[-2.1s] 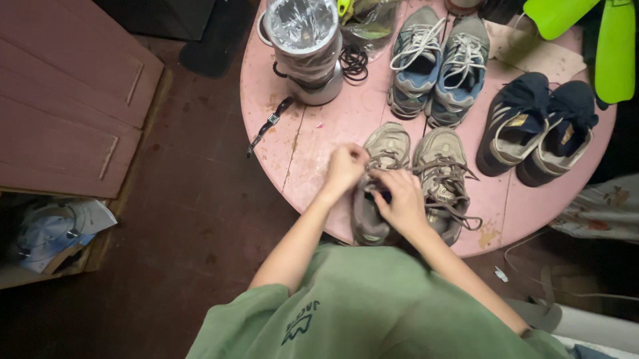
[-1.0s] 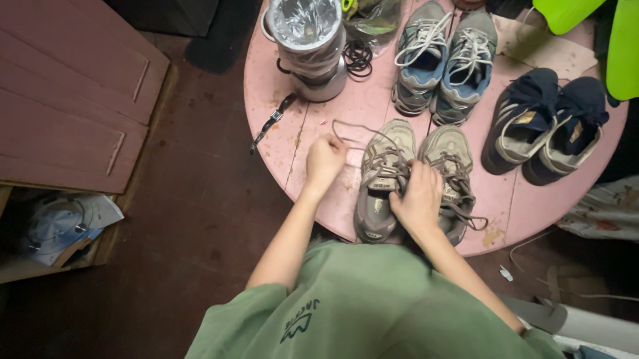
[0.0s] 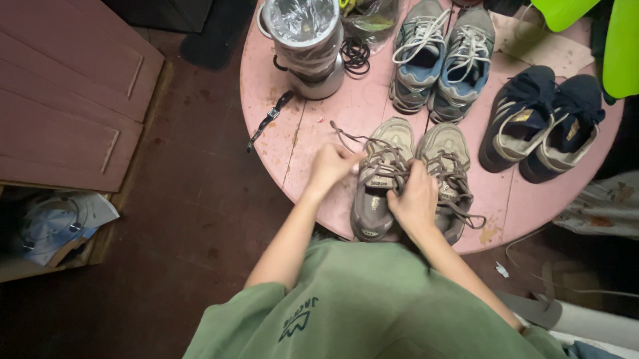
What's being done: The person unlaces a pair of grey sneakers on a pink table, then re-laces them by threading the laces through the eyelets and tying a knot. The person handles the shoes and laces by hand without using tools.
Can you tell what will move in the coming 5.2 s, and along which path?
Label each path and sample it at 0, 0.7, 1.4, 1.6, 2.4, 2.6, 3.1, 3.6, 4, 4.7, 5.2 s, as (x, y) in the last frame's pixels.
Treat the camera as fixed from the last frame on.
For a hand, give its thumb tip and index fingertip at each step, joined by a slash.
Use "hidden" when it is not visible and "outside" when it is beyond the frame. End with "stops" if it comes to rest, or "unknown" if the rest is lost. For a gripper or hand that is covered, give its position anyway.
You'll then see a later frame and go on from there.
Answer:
brown shoelace: (373, 156) (362, 144) (371, 159) (372, 158) stops
left hand: (361, 156)/(350, 163) (322, 126)/(320, 130) (381, 189)/(373, 163) (367, 199)/(366, 158) (363, 195)/(357, 166) (360, 191)/(359, 166) (356, 191)/(357, 167) (357, 192)/(358, 167) (359, 195)/(356, 167) (361, 196)/(358, 168) (367, 197)/(357, 167)
right hand: (391, 192)/(408, 167) (391, 191)/(408, 161) (400, 174)/(402, 171) (404, 167)/(405, 165) (400, 166)/(415, 165) (397, 173)/(405, 173) (417, 157)/(441, 138) (424, 168)/(424, 165) (433, 161)/(427, 148) (423, 167)/(427, 162) (423, 157)/(427, 154)

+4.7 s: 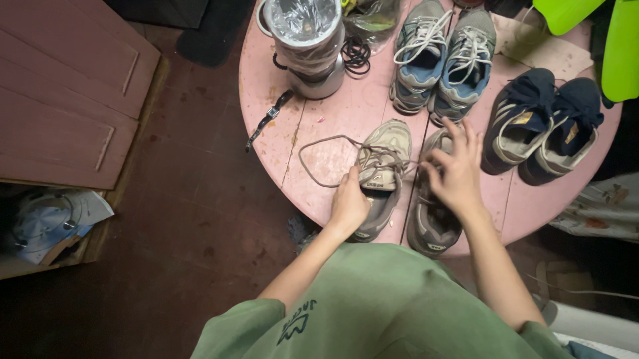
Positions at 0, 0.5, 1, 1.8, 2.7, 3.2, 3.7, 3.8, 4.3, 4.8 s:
brown shoelace: (377, 160) (377, 160) (393, 164) (378, 171) (381, 166) (380, 166) (376, 164) (375, 165) (380, 161) (379, 161)
right hand: (423, 167)/(428, 163) (424, 158)/(428, 154) (510, 161)/(515, 150) (398, 173)/(384, 169) (403, 156)/(404, 146) (396, 156)/(397, 156) (398, 150)/(392, 139) (388, 162)/(383, 152) (429, 143)/(430, 134) (394, 153)/(391, 146)

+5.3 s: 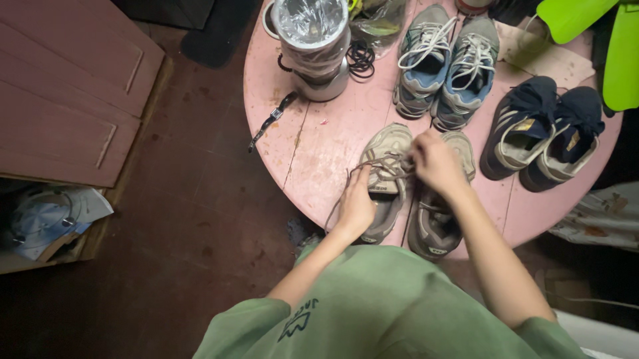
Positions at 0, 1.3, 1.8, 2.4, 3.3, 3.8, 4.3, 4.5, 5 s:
brown shoelace: (386, 165) (390, 162) (386, 169) (391, 166) (386, 164) (385, 166) (390, 164) (392, 163) (407, 160)
left hand: (368, 201)/(365, 164) (366, 196)/(369, 165) (382, 189)/(375, 170) (385, 178)/(382, 175) (382, 174)/(377, 166) (382, 172)/(376, 166) (373, 172)/(377, 167) (373, 164)/(378, 162) (382, 165)/(387, 161)
right hand: (419, 149)/(417, 145) (440, 136)/(440, 135) (390, 171)/(387, 165) (403, 166)/(403, 164) (399, 170)/(393, 161) (390, 170)/(387, 162) (400, 151)/(399, 148) (408, 153)/(410, 149) (440, 123)/(444, 111)

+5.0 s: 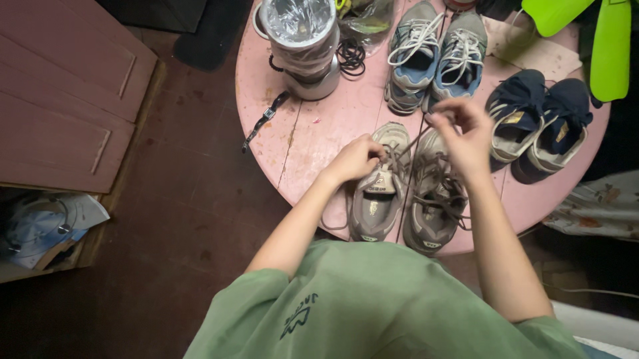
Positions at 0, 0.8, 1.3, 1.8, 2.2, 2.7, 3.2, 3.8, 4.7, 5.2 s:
brown shoelace: (401, 155) (389, 157) (391, 167) (396, 159) (393, 159) (394, 157) stops
left hand: (377, 161)/(382, 157) (378, 155)/(378, 152) (337, 130)/(340, 124) (386, 163)/(384, 155) (384, 171)/(378, 160) (379, 183)/(385, 164) (378, 185)/(376, 165) (360, 185)/(364, 164) stops
right hand: (433, 117)/(437, 105) (395, 180)/(392, 174) (403, 209)/(411, 230) (405, 168)/(410, 161) (400, 173)/(401, 165) (403, 158)/(405, 158) (402, 169)/(414, 166) (390, 162)/(407, 164) (398, 165)/(403, 164) (434, 125)/(439, 124)

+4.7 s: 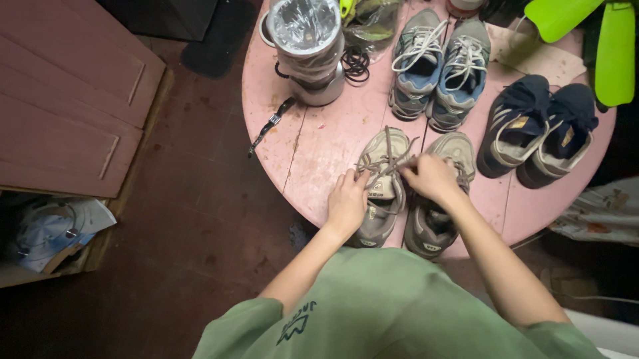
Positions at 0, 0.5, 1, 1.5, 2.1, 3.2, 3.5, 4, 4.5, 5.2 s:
brown shoelace: (389, 163) (394, 160) (387, 162) (391, 158) (390, 160) (391, 164) (396, 164) (403, 162) (397, 160) (403, 163)
left hand: (365, 193)/(367, 171) (368, 193)/(367, 171) (365, 193)/(362, 173) (397, 205)/(387, 202) (367, 199)/(360, 181) (364, 192)/(363, 165) (362, 193)/(365, 169) stops
right hand: (401, 171)/(407, 169) (437, 131)/(443, 130) (404, 174)/(400, 162) (407, 164)/(410, 158) (419, 155)/(420, 152) (404, 176)/(404, 171) (425, 159)/(427, 154) (491, 121)/(494, 120) (428, 158)/(424, 135) (437, 151)/(436, 138)

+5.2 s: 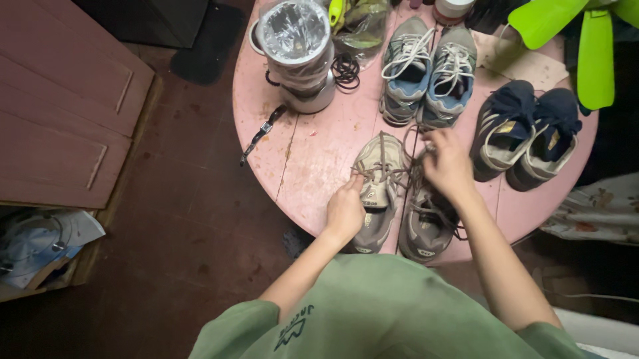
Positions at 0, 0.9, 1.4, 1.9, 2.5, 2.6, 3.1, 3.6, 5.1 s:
brown shoelace: (394, 168) (382, 164) (382, 164) (393, 168) (383, 163) (385, 158) (384, 162) (388, 162) (390, 157)
left hand: (353, 199)/(360, 175) (372, 180)/(374, 171) (369, 192)/(377, 168) (367, 181)/(374, 172) (372, 170)/(372, 165) (372, 169)/(372, 164) (365, 171)/(364, 166) (371, 160)/(370, 161) (370, 167)/(370, 164)
right hand: (428, 155)/(426, 143) (386, 177)/(382, 166) (386, 168)/(390, 162) (437, 154)/(439, 146) (382, 176)/(382, 169) (373, 187)/(381, 182) (380, 196)/(384, 188) (379, 202)/(384, 190) (378, 201)/(382, 188)

